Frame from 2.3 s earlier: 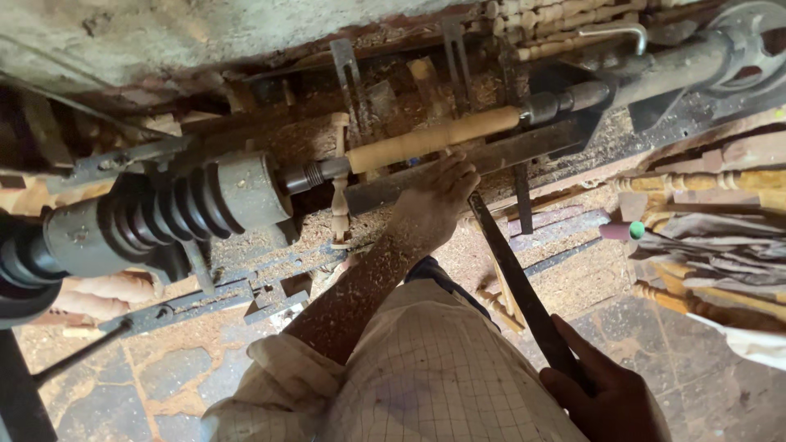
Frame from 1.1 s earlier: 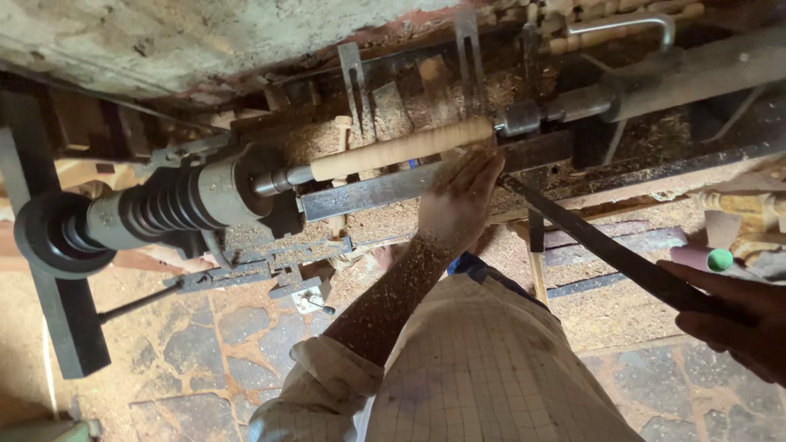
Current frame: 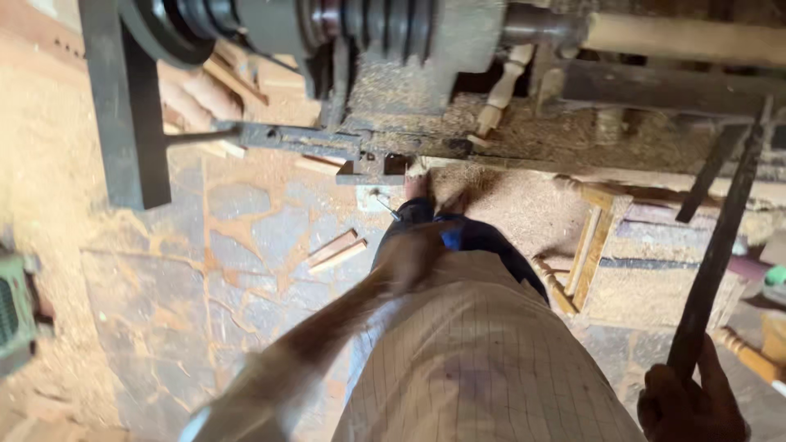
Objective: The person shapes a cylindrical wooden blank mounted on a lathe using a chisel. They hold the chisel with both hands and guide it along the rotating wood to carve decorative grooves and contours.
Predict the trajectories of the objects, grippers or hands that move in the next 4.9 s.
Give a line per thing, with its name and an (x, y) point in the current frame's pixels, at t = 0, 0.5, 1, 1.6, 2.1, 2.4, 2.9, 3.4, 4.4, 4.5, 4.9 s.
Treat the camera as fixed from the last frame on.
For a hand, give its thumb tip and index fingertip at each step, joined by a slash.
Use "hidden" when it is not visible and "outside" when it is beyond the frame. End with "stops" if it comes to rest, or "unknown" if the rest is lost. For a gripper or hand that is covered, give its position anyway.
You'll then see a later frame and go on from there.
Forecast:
long dark turning chisel: (722, 243) (686, 234) (696, 249) (545, 248) (523, 249) (526, 244) (526, 246) (539, 252) (514, 236) (514, 237) (517, 244)
left hand: (447, 244)/(456, 227) (365, 348)/(352, 344) (299, 242)/(289, 231) (418, 200)/(430, 172) (566, 154)/(599, 149) (582, 142)/(608, 137) (586, 139)/(614, 129) (593, 139)/(618, 128) (587, 129)/(614, 120) (582, 126)/(614, 118) (588, 132)/(613, 124)
right hand: (655, 368)/(682, 332) (642, 341)/(671, 306) (620, 337)/(645, 309) (483, 327)/(524, 312) (465, 345)/(505, 324) (461, 354)/(505, 331) (460, 351)/(519, 323) (473, 367)/(527, 335) (436, 330)/(497, 309) (435, 328)/(496, 305) (448, 336)/(509, 308)

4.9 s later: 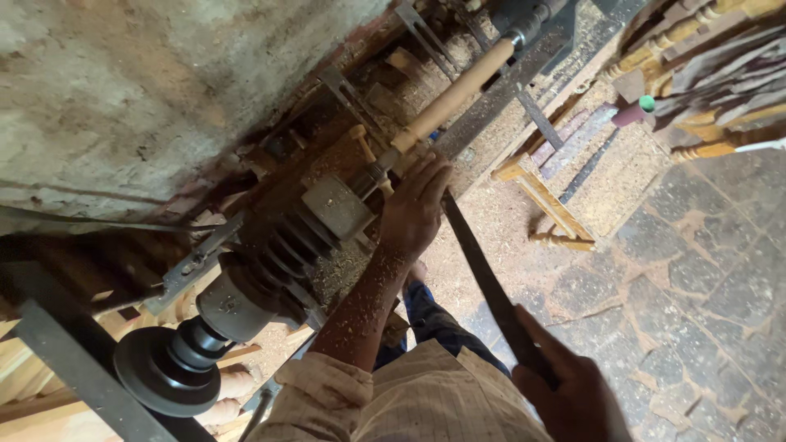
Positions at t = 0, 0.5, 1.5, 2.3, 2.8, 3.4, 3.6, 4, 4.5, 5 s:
long dark turning chisel: (483, 270) (507, 255) (478, 269) (524, 239) (523, 220) (511, 214) (517, 209) (511, 213) (507, 224) (523, 211)
left hand: (443, 179)/(448, 165) (442, 181)/(447, 164) (432, 174)/(443, 162) (458, 163)/(466, 154) (445, 159)/(451, 144) (435, 155)/(442, 143) (436, 154)/(440, 141) (431, 156)/(439, 142) (432, 157)/(446, 140) (436, 154)/(446, 138)
right hand: (516, 368)/(526, 308) (569, 349)/(567, 300) (511, 368)/(521, 312) (584, 320)/(580, 274) (605, 293)/(590, 252) (594, 289)/(571, 242) (606, 279)/(580, 230) (598, 287)/(572, 241) (575, 307)/(563, 258) (604, 284)/(584, 235)

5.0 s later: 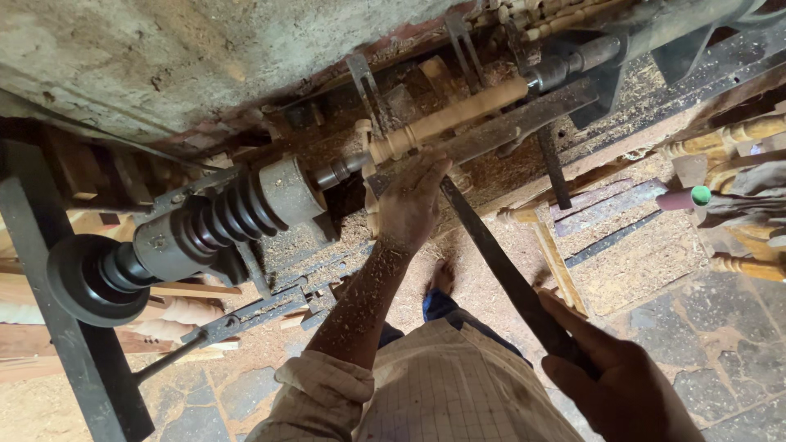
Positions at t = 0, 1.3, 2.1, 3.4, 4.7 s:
long dark turning chisel: (496, 258) (519, 234) (498, 247) (551, 216) (529, 217)
left hand: (436, 173)/(449, 160) (431, 159)/(440, 154) (431, 168)/(441, 158) (456, 174)/(454, 154) (451, 177)/(443, 159)
right hand: (546, 363)/(551, 305) (590, 312)/(570, 262) (558, 334)/(555, 277) (640, 281)/(617, 239) (622, 285)/(599, 240)

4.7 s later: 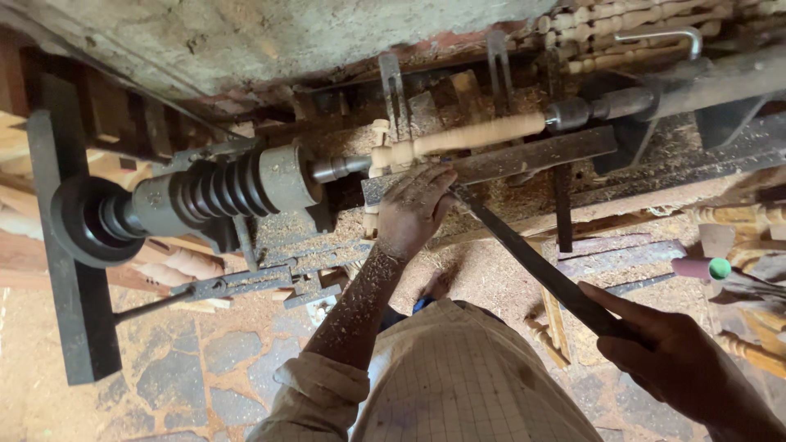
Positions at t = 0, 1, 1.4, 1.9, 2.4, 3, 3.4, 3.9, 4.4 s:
long dark turning chisel: (524, 253) (582, 287) (580, 333) (628, 247) (642, 279) (603, 298) (561, 301) (547, 302) (530, 286)
finished turned wooden spindle: (375, 179) (380, 175) (382, 198) (429, 272) (478, 152) (479, 152) (478, 154) (471, 156) (471, 151)
left hand: (457, 196)/(452, 176) (395, 201)/(373, 181) (382, 224)/(374, 213) (401, 294)/(396, 279) (463, 175)/(471, 135) (481, 171)/(476, 136) (480, 174)/(475, 140) (464, 166)/(468, 142) (451, 161)/(464, 139)
right hand: (602, 343)/(592, 292) (589, 406)/(603, 417) outside (637, 360)/(649, 367) (627, 381)/(638, 381) (615, 412)/(629, 411) (598, 417)/(606, 410) (575, 415)/(590, 398) (551, 386)/(566, 370)

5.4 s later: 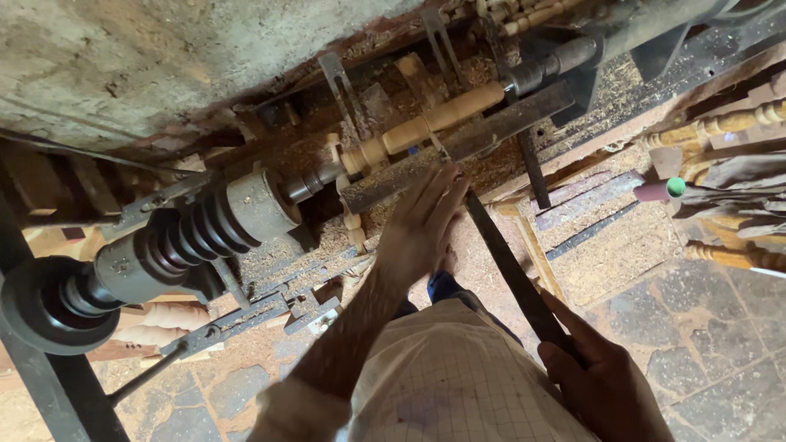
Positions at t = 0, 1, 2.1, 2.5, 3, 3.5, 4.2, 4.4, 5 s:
long dark turning chisel: (506, 260) (500, 264) (506, 247) (532, 244) (487, 266) (481, 270) (533, 242) (535, 235) (539, 228)
left hand: (457, 215)/(459, 188) (456, 180)/(473, 166) (462, 178)/(471, 167) (463, 177)/(470, 159) (444, 185)/(461, 169) (452, 185)/(464, 165) (473, 173)/(476, 154) (469, 168)/(471, 151) (472, 175)/(469, 152)
right hand: (544, 350)/(552, 300) (531, 360)/(547, 320) (559, 346)/(566, 300) (588, 332)/(584, 288) (513, 362)/(529, 320) (494, 363)/(519, 322) (586, 313)/(581, 276) (595, 303)/(590, 266) (602, 300)/(592, 256)

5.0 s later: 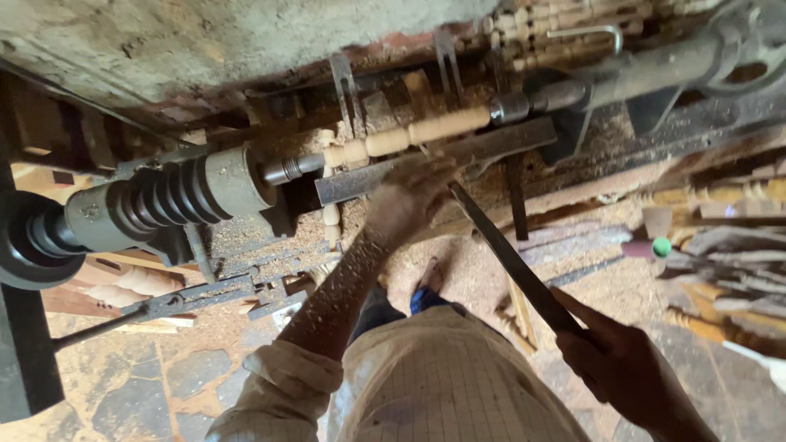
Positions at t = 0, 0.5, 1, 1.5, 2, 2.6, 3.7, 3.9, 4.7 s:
long dark turning chisel: (510, 255) (524, 240) (530, 229) (522, 236) (551, 216) (523, 246) (504, 272) (527, 272) (565, 227)
left hand: (455, 194)/(456, 171) (457, 187)/(451, 165) (453, 177)/(448, 159) (459, 183)/(453, 163) (464, 171)/(451, 158) (467, 189)/(461, 167) (495, 186)/(515, 173) (497, 186)/(517, 173) (478, 179)/(471, 164)
right hand: (556, 337)/(556, 293) (580, 307)/(573, 267) (594, 288)/(579, 245) (581, 299)/(572, 261) (622, 258)/(602, 229) (581, 322)/(577, 283) (492, 365)/(529, 332) (530, 381)/(566, 338) (637, 293)/(619, 251)

